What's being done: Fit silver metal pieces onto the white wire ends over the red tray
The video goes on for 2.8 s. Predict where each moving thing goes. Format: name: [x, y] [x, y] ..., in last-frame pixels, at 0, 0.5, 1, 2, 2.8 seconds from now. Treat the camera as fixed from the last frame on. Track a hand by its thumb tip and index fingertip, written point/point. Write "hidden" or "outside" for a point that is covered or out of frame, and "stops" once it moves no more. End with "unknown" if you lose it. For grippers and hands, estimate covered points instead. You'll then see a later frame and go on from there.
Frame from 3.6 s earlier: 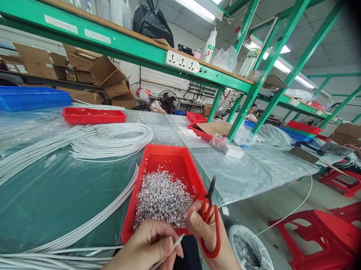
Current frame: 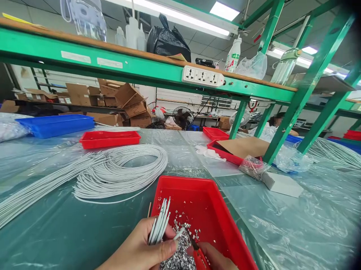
bundle of white wires: [160, 227] [161, 233] outside outside outside
left hand: [181, 237]/[169, 237] [184, 245]/[170, 249] outside outside outside

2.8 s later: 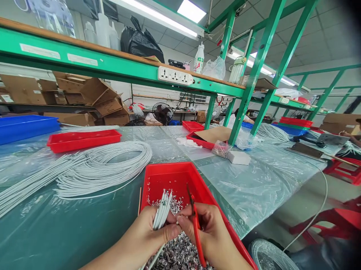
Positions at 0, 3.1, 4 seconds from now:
red-handled scissors: [195, 218] [201, 222] [201, 210]
left hand: [186, 224]/[174, 235] [185, 229]/[175, 238] [183, 228]/[173, 244]
right hand: [174, 228]/[184, 228] [183, 239]/[185, 226] [179, 216]/[179, 225]

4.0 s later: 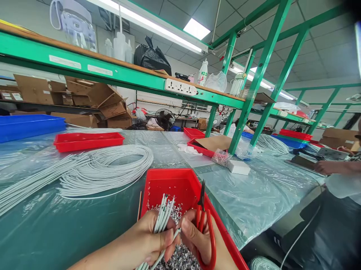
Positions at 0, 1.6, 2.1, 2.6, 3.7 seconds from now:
bundle of white wires: [162, 219] [159, 212] [159, 212] [158, 216] [157, 216]
left hand: [185, 227]/[174, 245] [187, 223]/[170, 219] [188, 232]/[165, 223] [183, 223]/[160, 227] [183, 226]/[160, 226]

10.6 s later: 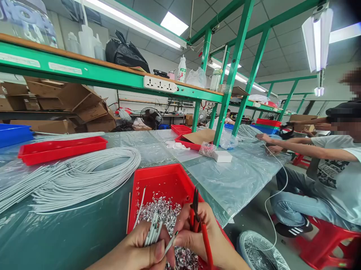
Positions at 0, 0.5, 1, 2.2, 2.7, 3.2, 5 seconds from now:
red-handled scissors: [196, 221] [199, 222] [194, 223] [189, 220] [199, 222] [199, 215] hidden
bundle of white wires: hidden [153, 231] [153, 225] [146, 221] [149, 226] [149, 226] [146, 223]
right hand: [173, 259]/[178, 235] [171, 254]/[180, 235] [170, 244]/[173, 224] [182, 232]/[181, 205] [175, 240]/[170, 219] [169, 244]/[177, 226] unknown

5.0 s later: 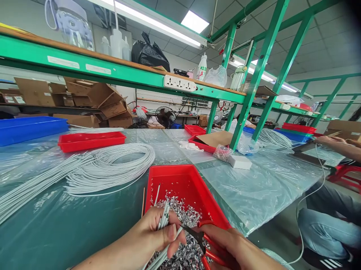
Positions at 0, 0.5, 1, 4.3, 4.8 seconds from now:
red-handled scissors: hidden hidden hidden [217, 237] [194, 246]
bundle of white wires: [164, 222] [166, 220] [167, 221] [168, 231] [163, 221]
left hand: [183, 222]/[182, 239] [181, 222]/[182, 227] [186, 217]/[180, 233] [188, 234]/[179, 252] [182, 227]/[176, 243]

